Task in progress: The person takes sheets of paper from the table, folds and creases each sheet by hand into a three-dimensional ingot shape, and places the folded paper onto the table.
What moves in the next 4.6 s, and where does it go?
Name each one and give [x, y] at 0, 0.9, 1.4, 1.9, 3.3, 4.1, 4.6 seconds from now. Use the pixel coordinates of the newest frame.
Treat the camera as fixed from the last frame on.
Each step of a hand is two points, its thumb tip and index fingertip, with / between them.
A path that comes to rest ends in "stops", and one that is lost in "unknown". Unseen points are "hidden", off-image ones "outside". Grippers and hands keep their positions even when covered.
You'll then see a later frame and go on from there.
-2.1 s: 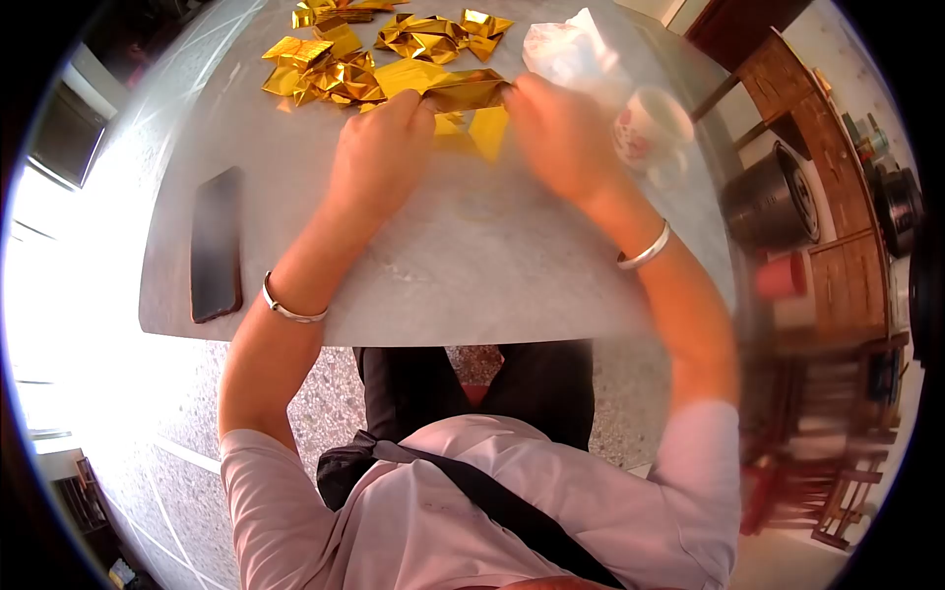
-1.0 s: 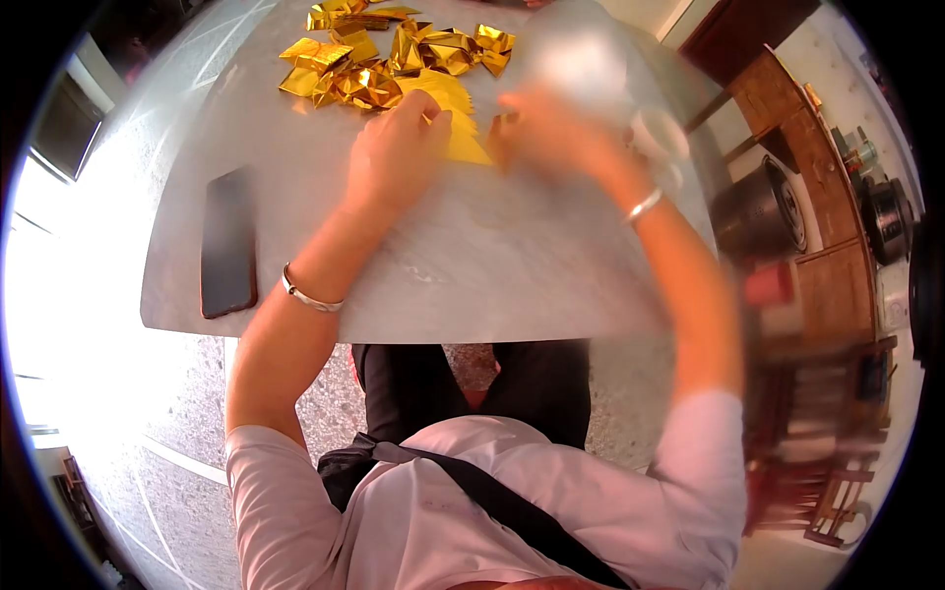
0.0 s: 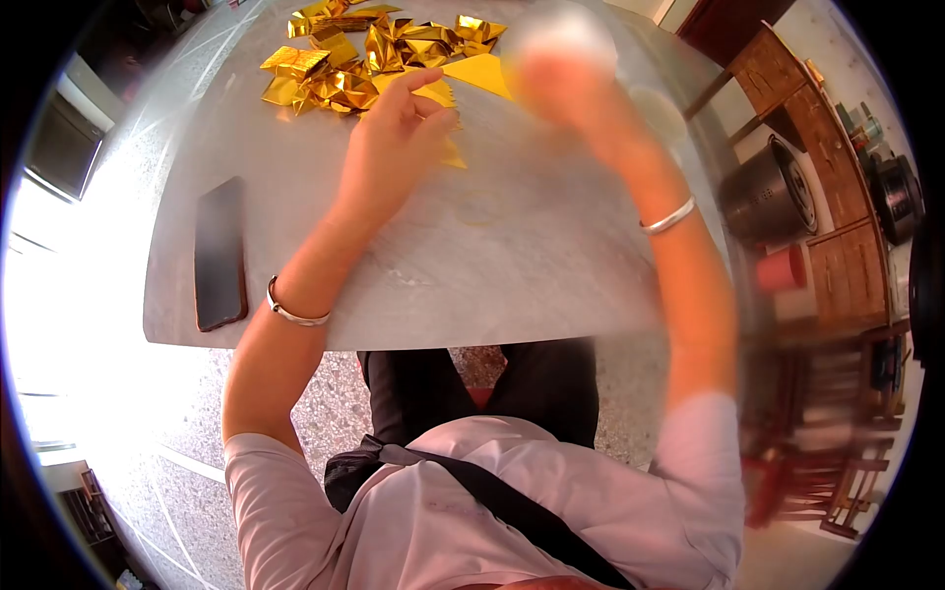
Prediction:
gold foil paper sheet: [481, 75] [446, 93] [446, 95] [441, 97] [418, 99] [428, 105] [434, 105]
left hand: [443, 111]/[440, 82] [422, 96]/[425, 74] [433, 101]/[432, 79] [444, 107]/[441, 84] [382, 122]/[373, 131] [390, 127]/[382, 132] [400, 126]/[387, 139]
right hand: [520, 78]/[521, 81] [476, 98]/[468, 89] [461, 113]/[468, 94] [460, 114]/[463, 106] [480, 108]/[498, 115] [475, 122]/[487, 124] [479, 117]/[491, 119]

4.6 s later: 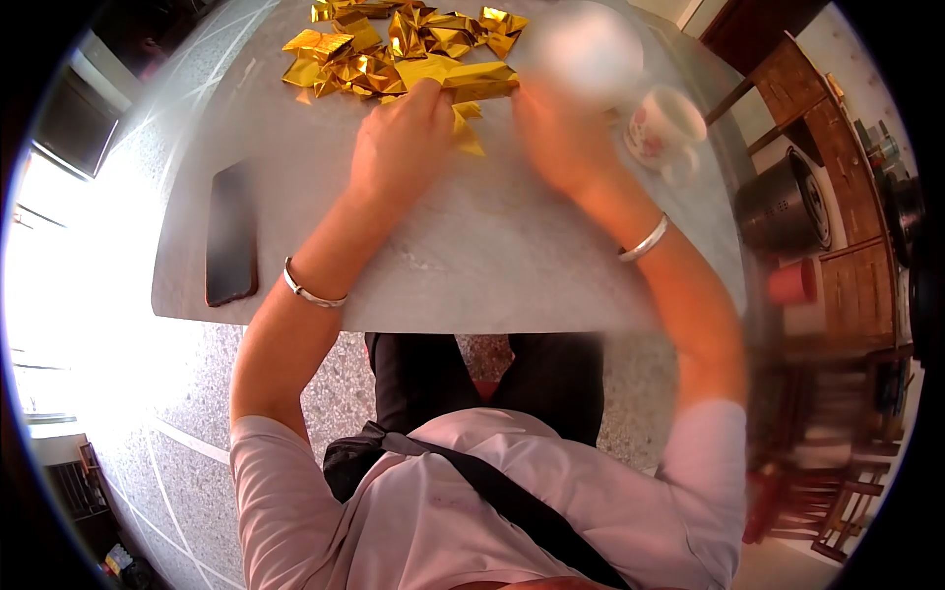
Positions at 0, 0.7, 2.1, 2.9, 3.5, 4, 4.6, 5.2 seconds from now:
gold foil paper sheet: [480, 81] [473, 81] [514, 200] [486, 49] [498, 24] stops
gold foil paper sheet: hidden hidden hidden hidden [422, 119] [439, 135] [433, 131] [452, 81]
left hand: [446, 98]/[431, 109] [431, 94]/[420, 103] [365, 133]/[400, 138] [382, 52]/[399, 56] [340, 64]/[348, 56] [383, 75]/[392, 68] [396, 72]/[404, 71] [407, 64]/[420, 62]
right hand: [520, 97]/[530, 101] [514, 94]/[526, 103] [614, 111]/[577, 124] [534, 29]/[522, 51] [442, 144]/[463, 121] [465, 131]/[476, 123] [461, 148]/[463, 126] [497, 93]/[485, 87]

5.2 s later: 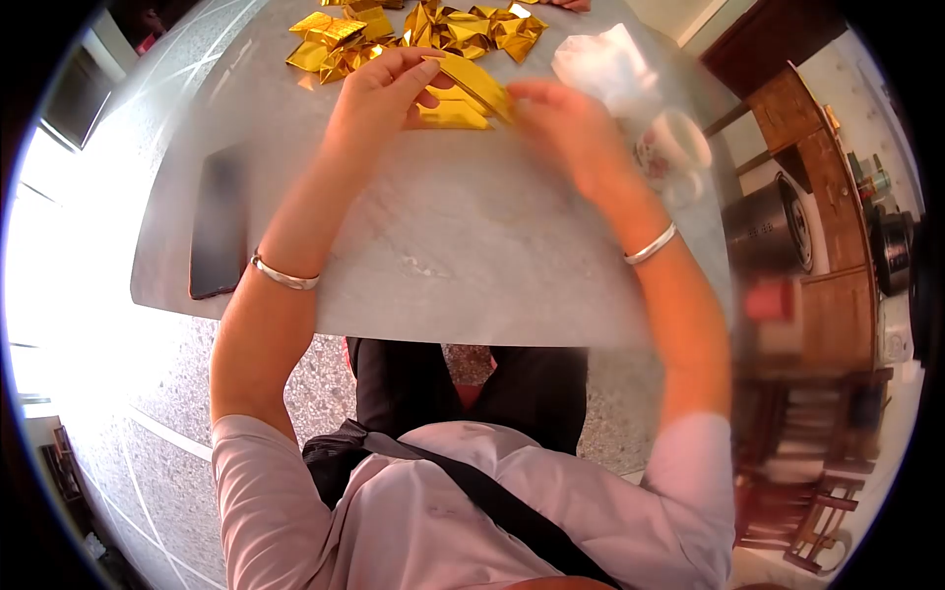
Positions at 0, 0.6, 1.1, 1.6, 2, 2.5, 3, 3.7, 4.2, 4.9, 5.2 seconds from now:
gold foil paper sheet: [475, 86] [476, 89] [475, 94] [498, 104] [502, 108] [529, 99] [495, 138] [463, 76] [466, 73] [472, 81] [481, 74]
left hand: [431, 62]/[443, 62] [439, 65]/[438, 59] [457, 78]/[453, 59] [466, 83]/[468, 72] [470, 94]/[467, 90] [452, 92]/[446, 101] [470, 78]/[470, 90] [430, 58]/[444, 60] [428, 68]/[447, 58] [453, 97]/[462, 82] [437, 85]/[445, 69]
right hand: [522, 105]/[508, 96] [520, 109]/[501, 100] [514, 103]/[497, 99] [518, 91]/[479, 109] [527, 81]/[479, 101] [558, 65]/[513, 61] [503, 102]/[469, 135] [518, 105]/[507, 87] [514, 105]/[512, 79] [507, 114]/[513, 78] [534, 101]/[538, 76]

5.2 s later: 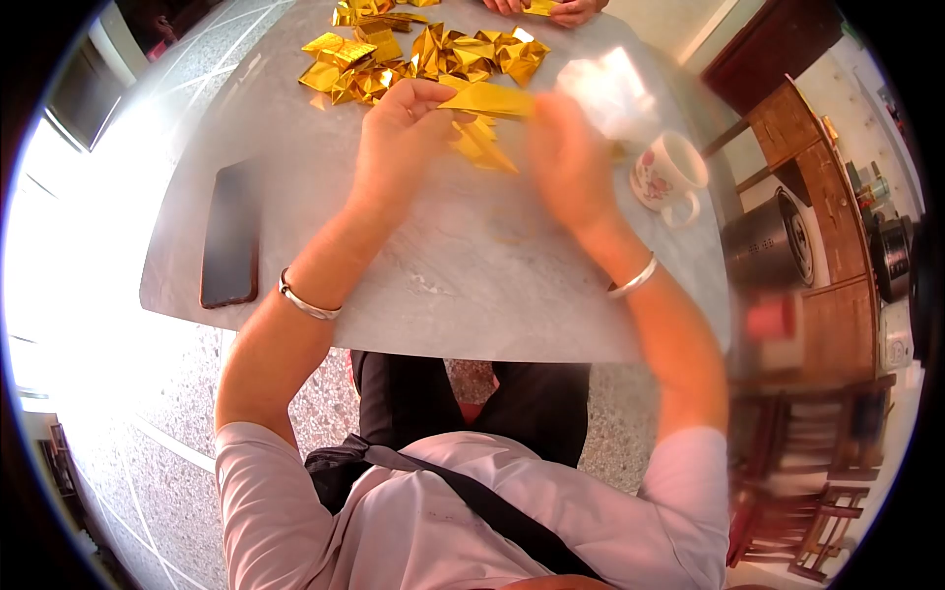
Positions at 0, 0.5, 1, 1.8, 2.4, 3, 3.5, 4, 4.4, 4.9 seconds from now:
gold foil paper sheet: [489, 100] [501, 91] [494, 94] [528, 110] [505, 106] [525, 125] [523, 128] [549, 275] [542, 126] [523, 118]
left hand: [448, 110]/[455, 95] [439, 84]/[451, 92] [439, 84]/[449, 76] [461, 103]/[478, 99] [436, 80]/[437, 99] [462, 99]/[486, 99] [465, 98]/[492, 97] [450, 204]/[472, 201] [461, 75]/[482, 96] [451, 86]/[470, 107]
right hand: [538, 126]/[542, 102] [559, 117]/[555, 85] [569, 92]/[545, 98] [596, 88]/[590, 87] [599, 100]/[576, 109] [608, 118]/[585, 127] [604, 123]/[583, 135] [666, 245]/[632, 235] [620, 125]/[602, 140] [591, 119]/[581, 133]

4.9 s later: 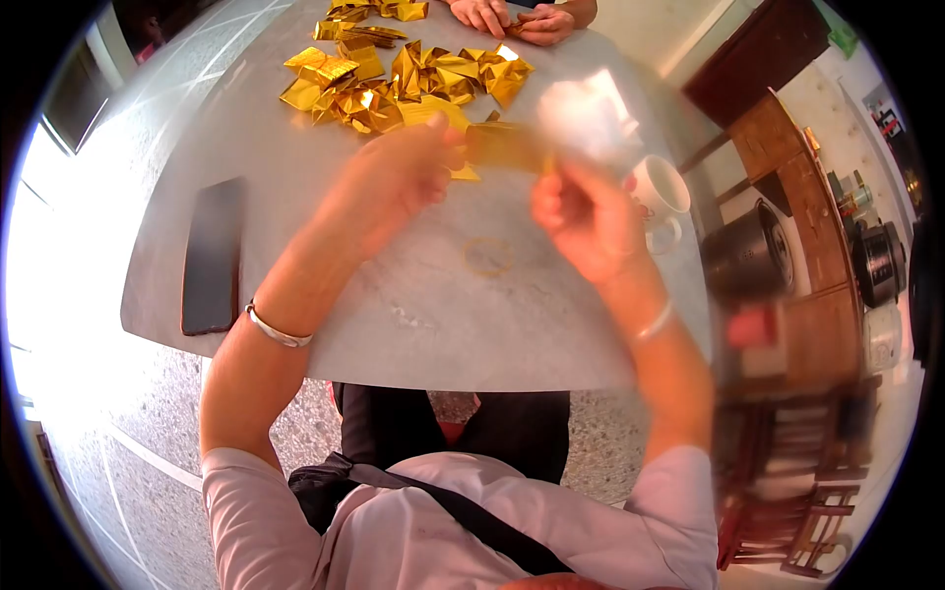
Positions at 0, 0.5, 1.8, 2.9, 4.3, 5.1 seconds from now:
gold foil paper sheet: [505, 147] [520, 235] [506, 212] [509, 93] stops
gold foil paper sheet: hidden hidden [472, 95] [417, 147] [488, 130] [473, 147]
left hand: [434, 117]/[452, 138] [509, 201]/[511, 194] [436, 165]/[462, 191] [345, 102]/[353, 92] [432, 105]/[454, 101] [458, 133]/[456, 128]
right hand: [573, 152]/[563, 167] [529, 179]/[532, 212] [620, 192]/[594, 198] [459, 165]/[471, 154] [547, 144]/[535, 158] [515, 169]/[497, 171]

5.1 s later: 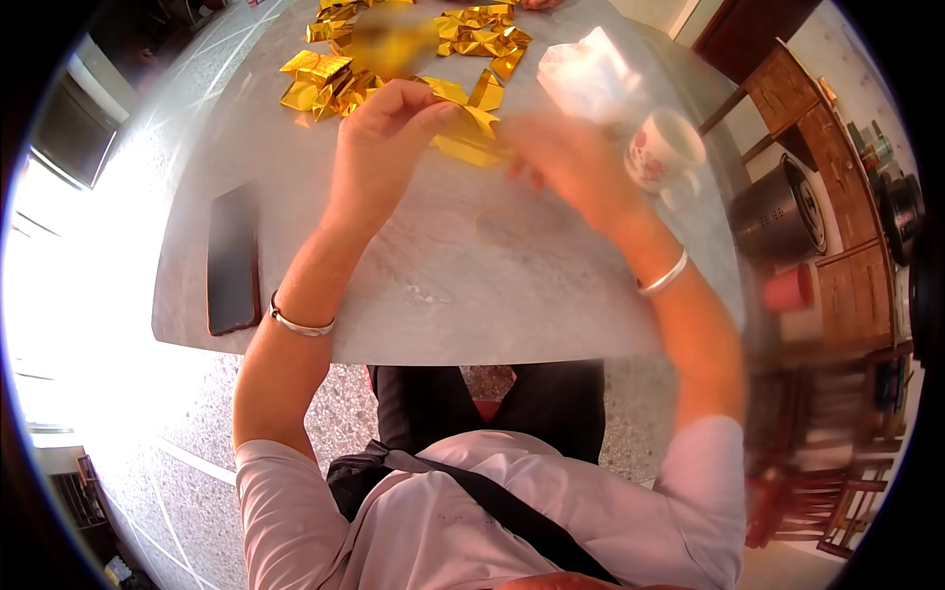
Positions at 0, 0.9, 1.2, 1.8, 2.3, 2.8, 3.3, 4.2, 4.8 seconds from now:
gold foil paper sheet: [465, 118] [467, 106] [474, 118] [475, 115] [490, 124] [482, 146] [502, 128] [482, 102] [472, 102]
left hand: [447, 106]/[445, 102] [429, 101]/[441, 89] [455, 119]/[466, 101] [453, 120]/[461, 98] [460, 129]/[465, 109] [466, 144]/[465, 136] [427, 121]/[449, 117] [420, 100]/[442, 94] [412, 95]/[436, 93]
right hand: [508, 133]/[493, 139] [524, 125]/[505, 109] [533, 122]/[514, 110] [537, 118]/[518, 107] [539, 122]/[514, 112] [528, 156]/[519, 148] [590, 102]/[573, 118] [580, 92]/[565, 113] [552, 94]/[550, 127]

